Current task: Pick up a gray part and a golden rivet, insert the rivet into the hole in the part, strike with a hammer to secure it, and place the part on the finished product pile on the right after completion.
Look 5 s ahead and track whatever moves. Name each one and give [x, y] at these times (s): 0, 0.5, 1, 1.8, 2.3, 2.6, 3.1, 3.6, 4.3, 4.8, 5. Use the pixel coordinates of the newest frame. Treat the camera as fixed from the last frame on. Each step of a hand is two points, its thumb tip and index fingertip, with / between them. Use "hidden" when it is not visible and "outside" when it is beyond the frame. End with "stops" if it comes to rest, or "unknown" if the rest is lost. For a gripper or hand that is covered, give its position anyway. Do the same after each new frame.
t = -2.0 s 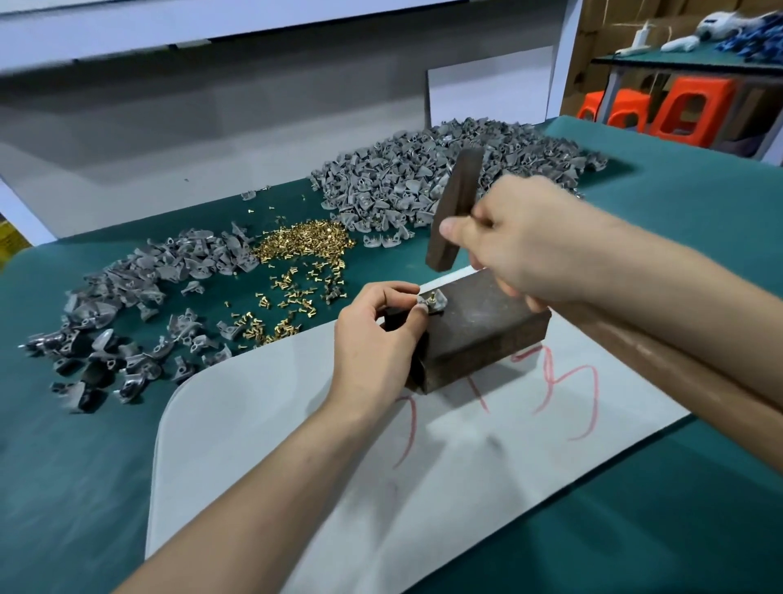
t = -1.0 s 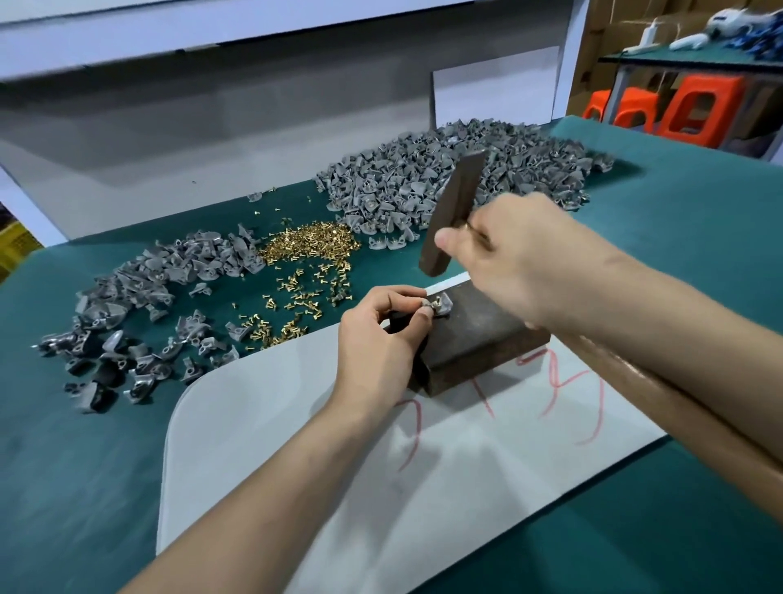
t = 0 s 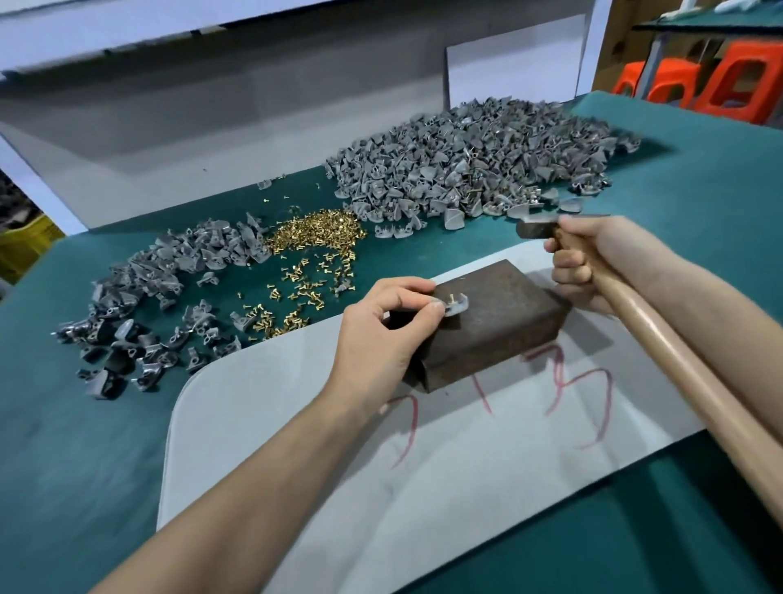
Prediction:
wooden-handled hammer: [648, 328] [604, 366] [596, 373] [577, 380] [577, 380] [578, 379] [579, 380] [578, 382] [599, 380] stops
gray plastic part: hidden hidden hidden [278, 288] [285, 297] [285, 296] [288, 302] [285, 298] [443, 221] [454, 246] [458, 244]
golden rivet: hidden hidden hidden hidden hidden hidden hidden hidden [467, 229] [475, 249] [478, 246]
left hand: [438, 311]/[443, 319] [439, 125]/[415, 132] [200, 299]/[200, 294] [289, 300]/[291, 297] [287, 315]/[298, 310] [285, 320]/[297, 311] [297, 317]/[304, 312] [292, 314]/[301, 318] [455, 239]/[464, 235] [460, 257]/[473, 251] [469, 253]/[480, 249]
right hand: [550, 225]/[548, 248] [536, 234]/[529, 255] [529, 247]/[555, 268] [522, 252]/[550, 274] [521, 252]/[552, 277] [523, 253]/[554, 280] [524, 252]/[553, 280] [522, 253]/[552, 278] [479, 238]/[469, 237] [475, 257]/[470, 247] [479, 249]/[478, 248]

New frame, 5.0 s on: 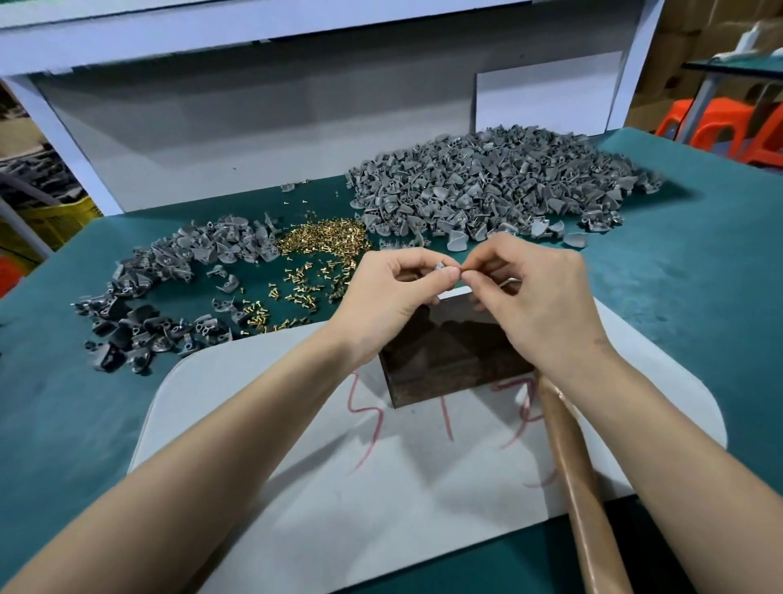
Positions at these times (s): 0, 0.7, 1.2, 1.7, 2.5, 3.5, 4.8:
gray plastic part: [443, 267] [457, 284] [464, 299] [468, 302] [469, 296] stops
golden rivet: [461, 271] [475, 278] [468, 302] [480, 307] [474, 294] stops
left hand: [453, 276]/[462, 274] [459, 290]/[471, 278] [457, 297]/[468, 284] [465, 294]/[458, 291] [473, 307]/[461, 291] stops
right hand: [463, 274]/[460, 273] [470, 265]/[476, 264] [463, 309]/[469, 304] [476, 306]/[479, 303] [469, 293]/[473, 298] [463, 297]/[471, 304] [465, 297]/[468, 304]

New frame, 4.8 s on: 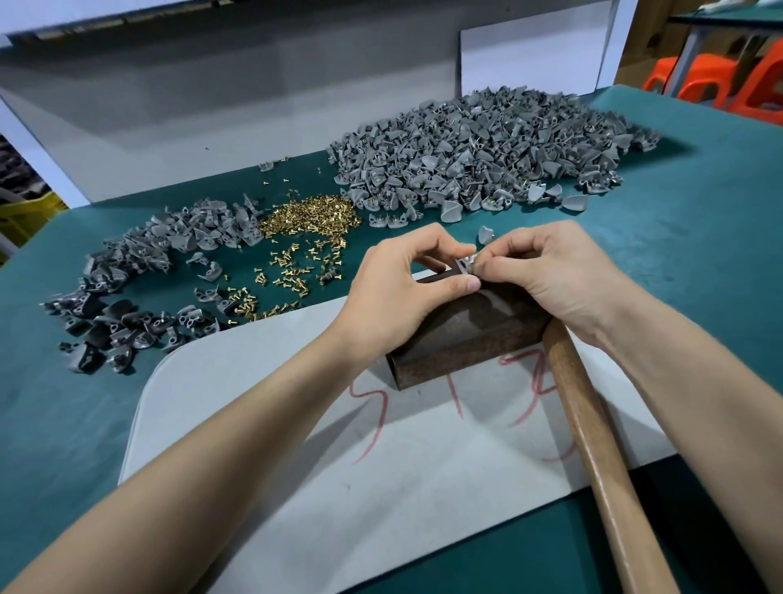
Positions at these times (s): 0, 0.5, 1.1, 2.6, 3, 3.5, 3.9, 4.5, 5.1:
wooden-handled hammer: [579, 397] [579, 397] [579, 397] [673, 303] [666, 321] [650, 340] [634, 371] [627, 370] [666, 330]
gray plastic part: [466, 265] [469, 265] [467, 265] [464, 282] [463, 283] [465, 286] [463, 289] [463, 288] [466, 283]
golden rivet: [472, 263] [479, 261] [474, 264] [462, 276] [463, 280] [462, 283] hidden hidden [465, 276]
left hand: [476, 284]/[468, 259] [477, 286]/[467, 262] [477, 283]/[465, 260] [455, 285]/[450, 281] [451, 286]/[449, 283] [455, 286]/[447, 287] stops
right hand: [466, 269]/[470, 276] [476, 265]/[476, 275] [469, 276]/[473, 280] [504, 232]/[535, 224] [510, 206]/[522, 233] [474, 204]/[515, 267] [468, 212]/[513, 244] [462, 204]/[508, 230] [556, 180]/[547, 216]

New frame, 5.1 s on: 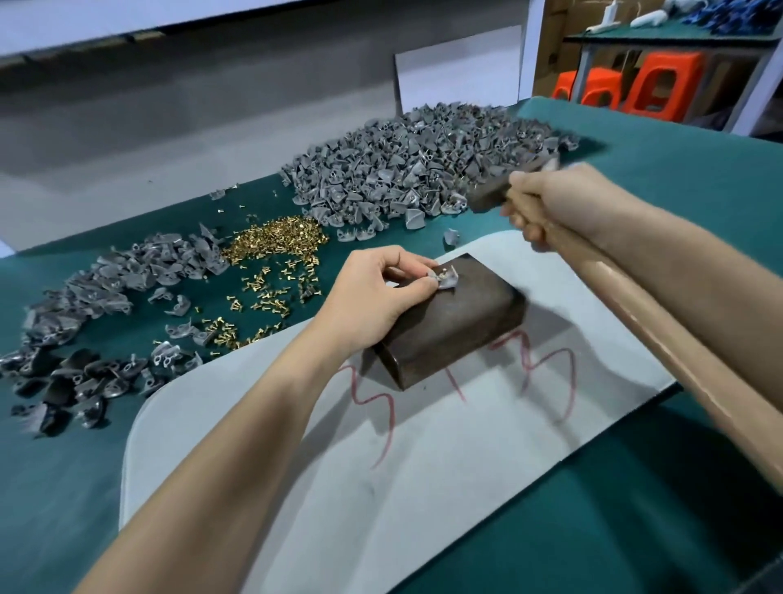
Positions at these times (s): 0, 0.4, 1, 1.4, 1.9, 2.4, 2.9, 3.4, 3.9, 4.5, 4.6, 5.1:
wooden-handled hammer: [621, 294] [572, 348] [582, 361] [580, 356] [575, 360] [580, 358] [584, 359] [614, 355] stops
gray plastic part: hidden hidden hidden hidden hidden [235, 292] [245, 297] [344, 233] [387, 242] [445, 253] [443, 262] [443, 264]
left hand: [434, 282]/[430, 287] [427, 279]/[429, 286] [432, 275]/[435, 283] [256, 202]/[233, 193] [140, 298]/[143, 304] [245, 300]/[251, 298] [250, 307]/[257, 301] [352, 243]/[359, 241] [311, 246]/[318, 242] [441, 262]/[450, 257] [446, 275]/[462, 252] [437, 253]/[442, 247]
right hand: [509, 177]/[507, 210] [498, 234]/[522, 258] [496, 240]/[520, 265] [496, 240]/[521, 266] [486, 240]/[508, 260] [489, 240]/[511, 264] [488, 239]/[511, 265] [462, 240]/[469, 244] [464, 232]/[461, 226] [453, 260]/[444, 243] [455, 260]/[449, 245] [444, 257]/[452, 247]

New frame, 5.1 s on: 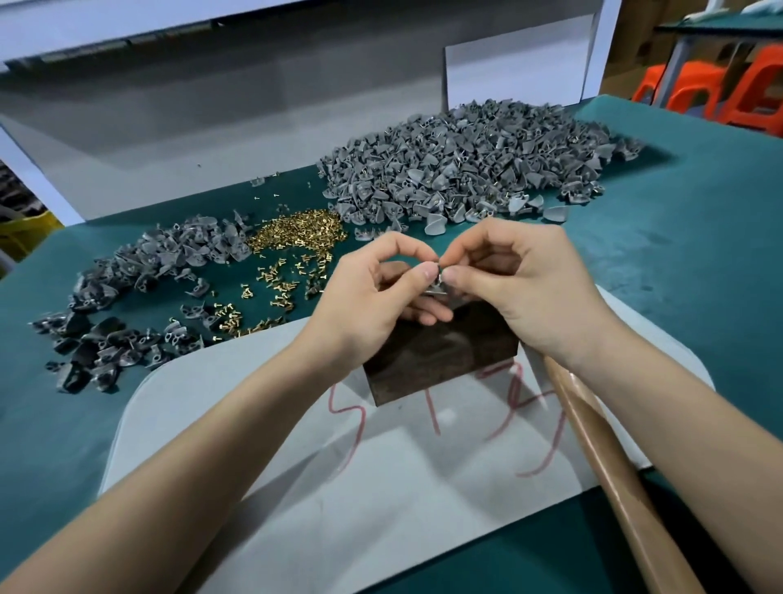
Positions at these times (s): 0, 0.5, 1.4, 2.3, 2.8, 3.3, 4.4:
gray plastic part: [436, 283] [430, 293] [435, 264] [440, 272] stops
left hand: [432, 270]/[436, 266] [430, 283]/[436, 256] [426, 269]/[433, 245] [436, 280]/[442, 260] [437, 282]/[440, 259] [432, 281]/[438, 259] [439, 287]/[443, 265]

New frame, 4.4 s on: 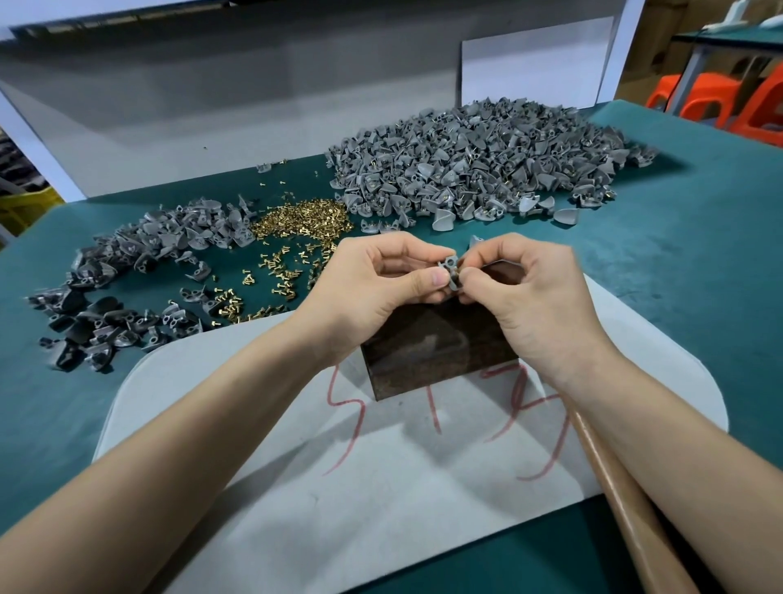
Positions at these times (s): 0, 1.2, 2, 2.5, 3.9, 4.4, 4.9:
wooden-handled hammer: [585, 429] [585, 429] [662, 412] [637, 416] [616, 377] [592, 407] [591, 415]
gray plastic part: [450, 272] [455, 267] [459, 298] [458, 296] [455, 303] stops
golden rivet: [459, 274] [463, 271] [455, 291] [453, 292] [440, 287] [442, 271] [444, 253]
left hand: [449, 282]/[454, 260] [443, 274]/[454, 256] [449, 292]/[452, 296] [447, 296]/[439, 295] [427, 288]/[453, 267] [428, 266]/[437, 271] [440, 251]/[437, 245]
right hand: [455, 271]/[459, 274] [463, 269]/[463, 270] [522, 297]/[555, 307] [480, 254]/[516, 285] [513, 258]/[532, 263] [529, 249]/[559, 264] [440, 258]/[451, 260]

